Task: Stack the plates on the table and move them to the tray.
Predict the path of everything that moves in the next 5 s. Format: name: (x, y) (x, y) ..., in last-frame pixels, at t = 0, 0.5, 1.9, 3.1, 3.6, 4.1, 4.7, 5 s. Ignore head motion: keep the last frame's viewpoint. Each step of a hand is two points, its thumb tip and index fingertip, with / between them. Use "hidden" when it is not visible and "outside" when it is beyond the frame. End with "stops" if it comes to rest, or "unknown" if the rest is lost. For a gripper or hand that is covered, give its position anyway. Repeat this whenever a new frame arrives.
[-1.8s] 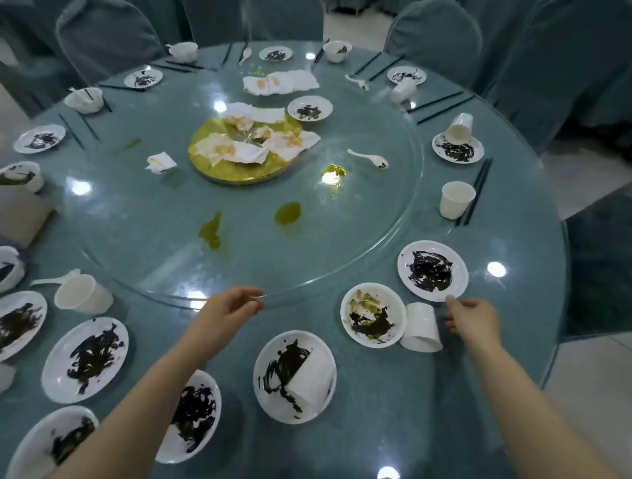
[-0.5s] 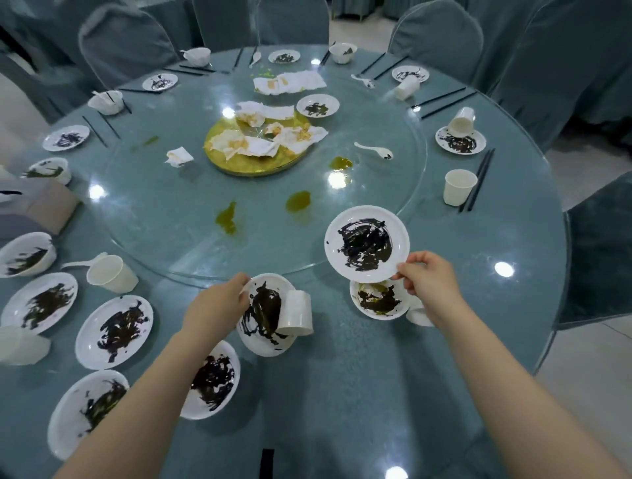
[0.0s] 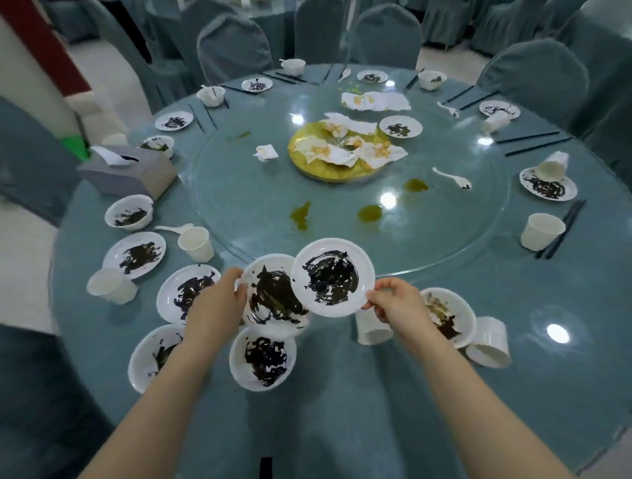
white plate with thick dark sauce: (333, 277) (208, 319) (26, 339) hidden hidden hidden hidden hidden
white plate with dark sauce streaks: (275, 294) (165, 351) hidden hidden hidden hidden hidden hidden
white plate with brown sauce: (188, 293) (188, 293) (187, 292) outside outside outside outside outside
left hand: (243, 279)/(243, 272) (148, 328)/(159, 324) outside outside outside outside outside outside
right hand: (368, 296)/(370, 291) (255, 324)/(247, 331) (209, 297)/(211, 295) outside outside outside (7, 262)/(24, 263) (80, 266)/(98, 275)

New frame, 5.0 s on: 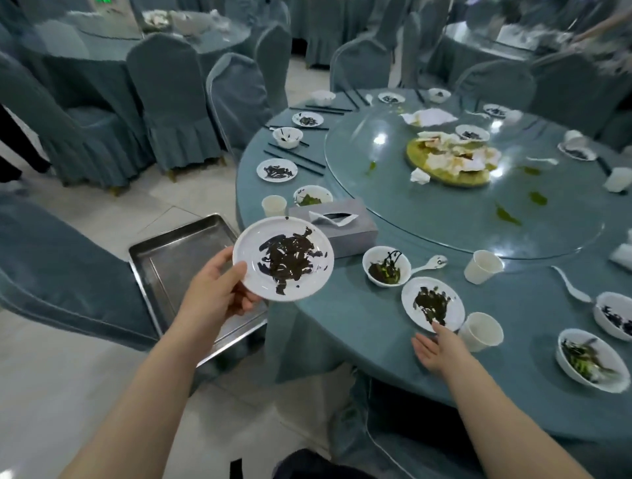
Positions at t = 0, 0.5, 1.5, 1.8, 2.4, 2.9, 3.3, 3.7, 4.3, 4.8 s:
white plate with brown sauce: (283, 259) (280, 250) (126, 290) hidden hidden hidden hidden hidden hidden hidden
white plate with brown and green sauce: (433, 304) (419, 310) (167, 282) (124, 275) (112, 222) (138, 152) (145, 156) (137, 159) outside outside
white plate with dark sauce patch: (278, 171) (278, 171) (278, 171) (278, 171) (278, 171) (278, 171) (278, 171) (266, 178) (120, 155) outside
left hand: (243, 265)/(249, 245) (245, 251)/(252, 237) (104, 283)/(114, 263) (68, 270)/(76, 256) (73, 228)/(77, 209) (110, 158)/(108, 146) (121, 162)/(117, 153) (109, 166)/(106, 153) outside outside
right hand: (428, 322)/(426, 328) (421, 333)/(419, 331) (204, 299)/(204, 297) (159, 292)/(161, 275) (205, 237)/(200, 233) (266, 177)/(263, 175) (280, 172)/(286, 173) (281, 180)/(281, 178) (145, 152)/(135, 140) outside

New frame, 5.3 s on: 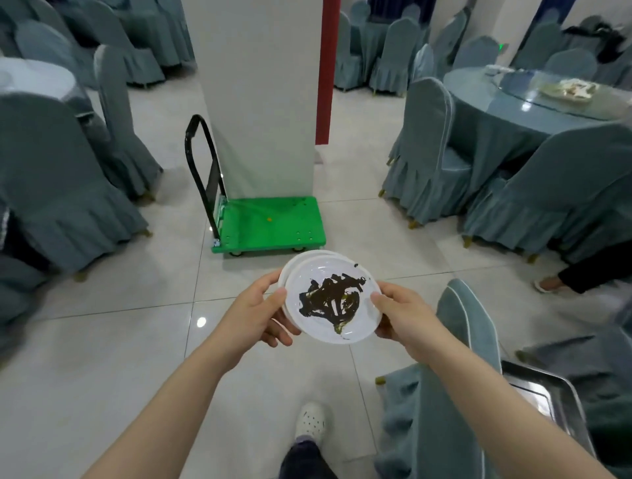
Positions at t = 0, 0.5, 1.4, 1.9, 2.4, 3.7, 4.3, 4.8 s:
white plate with dark sauce patch: (334, 299) (343, 206) (481, 151) (623, 153) outside outside outside outside
left hand: (283, 288)/(295, 275) (314, 191)/(321, 192) (460, 136)/(469, 135) (598, 138)/(611, 137) outside outside outside outside
right hand: (373, 295)/(356, 292) (369, 202)/(367, 206) (522, 184)/(515, 186) outside outside outside outside outside

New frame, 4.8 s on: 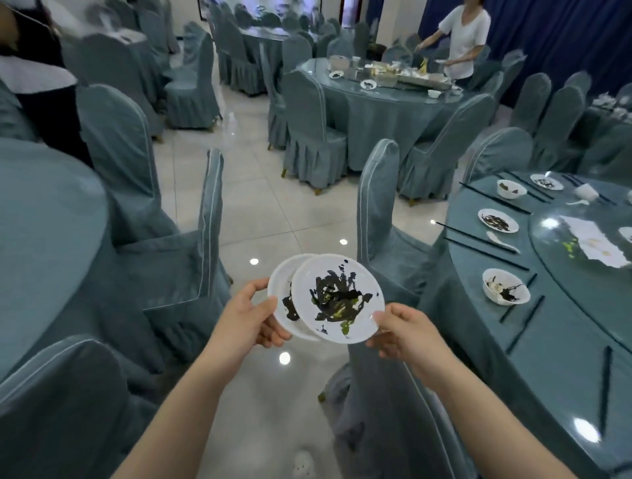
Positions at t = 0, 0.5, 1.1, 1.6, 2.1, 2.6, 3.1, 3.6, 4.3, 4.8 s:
white plate with dark and green smears: (338, 298) (291, 213) (348, 155) (402, 135) (446, 139) (440, 137) (390, 115) (352, 99) hidden hidden
white plate with striped sauce smears: (498, 220) (498, 220) (498, 220) (498, 220) (498, 220) (486, 213) (431, 135) (364, 111) (384, 101) (417, 91)
left hand: (275, 296)/(280, 284) (259, 205)/(268, 205) (326, 160)/(331, 152) (384, 138)/(389, 130) (427, 143)/(433, 135) (422, 140)/(428, 134) (374, 121)/(380, 115) (346, 107)/(351, 100) (372, 97)/(375, 94) (407, 87)/(411, 84)
right hand: (371, 316)/(369, 323) (316, 230)/(311, 222) (375, 171)/(371, 167) (439, 194)/(436, 193) (506, 225)/(513, 233) (495, 221)/(492, 221) (439, 139)/(436, 138) (375, 110)/(374, 112) (392, 100)/(394, 100) (437, 102)/(434, 103)

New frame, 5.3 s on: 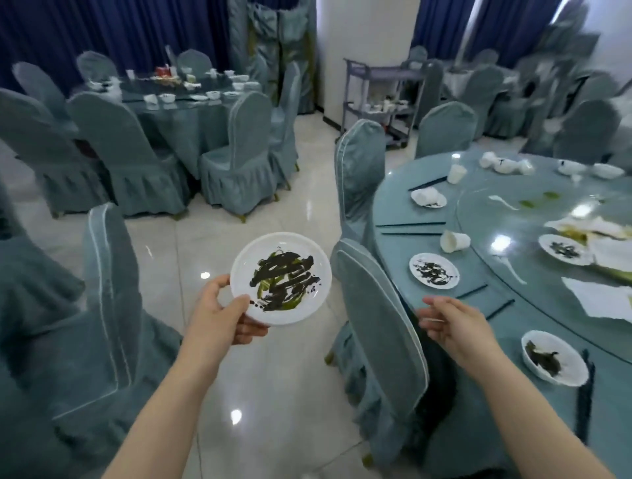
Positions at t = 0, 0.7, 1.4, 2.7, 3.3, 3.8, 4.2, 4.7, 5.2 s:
white plate with striped sauce smears: (280, 278) (345, 158) (376, 162) hidden hidden hidden hidden hidden hidden
white plate with speckled sauce: (434, 271) (434, 271) (435, 262) (363, 150) (393, 151) (410, 154) (407, 156) (414, 155) (419, 144)
white plate with swirled dark sauce: (430, 200) (430, 200) (430, 200) (430, 200) (430, 200) (430, 200) (430, 200) (426, 190) (434, 153)
white cup: (426, 197) (426, 197) (426, 197) (426, 197) (428, 193) (450, 179) stops
left hand: (244, 296)/(240, 277) (321, 157)/(323, 145) (359, 156)/(362, 150) (352, 138)/(356, 140) (385, 143)/(388, 141) (401, 145)/(404, 144) (399, 147)/(401, 146) (405, 146)/(409, 145) (414, 137)/(419, 136)
right hand: (432, 299)/(422, 301) (423, 256)/(422, 259) (435, 277)/(434, 277) (370, 154)/(374, 154) (418, 185)/(433, 191) (440, 175)/(457, 171) (438, 181)/(454, 183) (438, 198)/(439, 196) (442, 163)/(444, 164)

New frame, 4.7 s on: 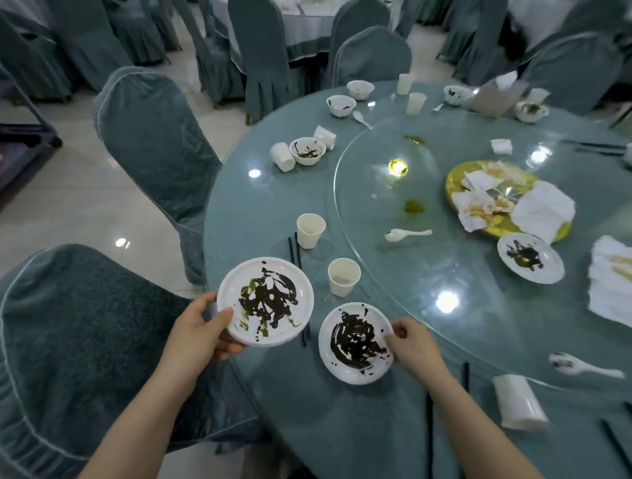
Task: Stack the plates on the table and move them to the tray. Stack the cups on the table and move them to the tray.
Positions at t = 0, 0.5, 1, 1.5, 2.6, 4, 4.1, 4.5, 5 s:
white plate with speckled sauce: (265, 301) (289, 310) hidden hidden hidden hidden hidden hidden hidden
white plate with swirled dark sauce: (357, 343) (364, 319) (334, 355) (466, 336) (555, 252) (540, 248) stops
white cup: (344, 277) (344, 277) (344, 277) (344, 277) (344, 277) (345, 270) (349, 270) (401, 308) (405, 303)
white cup: (519, 402) (519, 402) (519, 402) (519, 402) (519, 402) (514, 401) (516, 406) (479, 348) (432, 306)
left hand: (231, 309)/(229, 292) (265, 306)/(265, 287) (295, 322)/(307, 313) (415, 299)/(424, 291) (460, 277)/(463, 275) (359, 286)/(336, 253) (363, 286)/(342, 258) (399, 330)/(413, 291) (411, 330)/(419, 291)
right hand: (388, 337)/(385, 333) (409, 328)/(408, 323) (381, 375)/(366, 360) (483, 360)/(485, 354) (574, 274)/(559, 278) (492, 410)/(540, 404) (495, 415)/(539, 410) (466, 361)/(509, 342) (409, 317)/(437, 288)

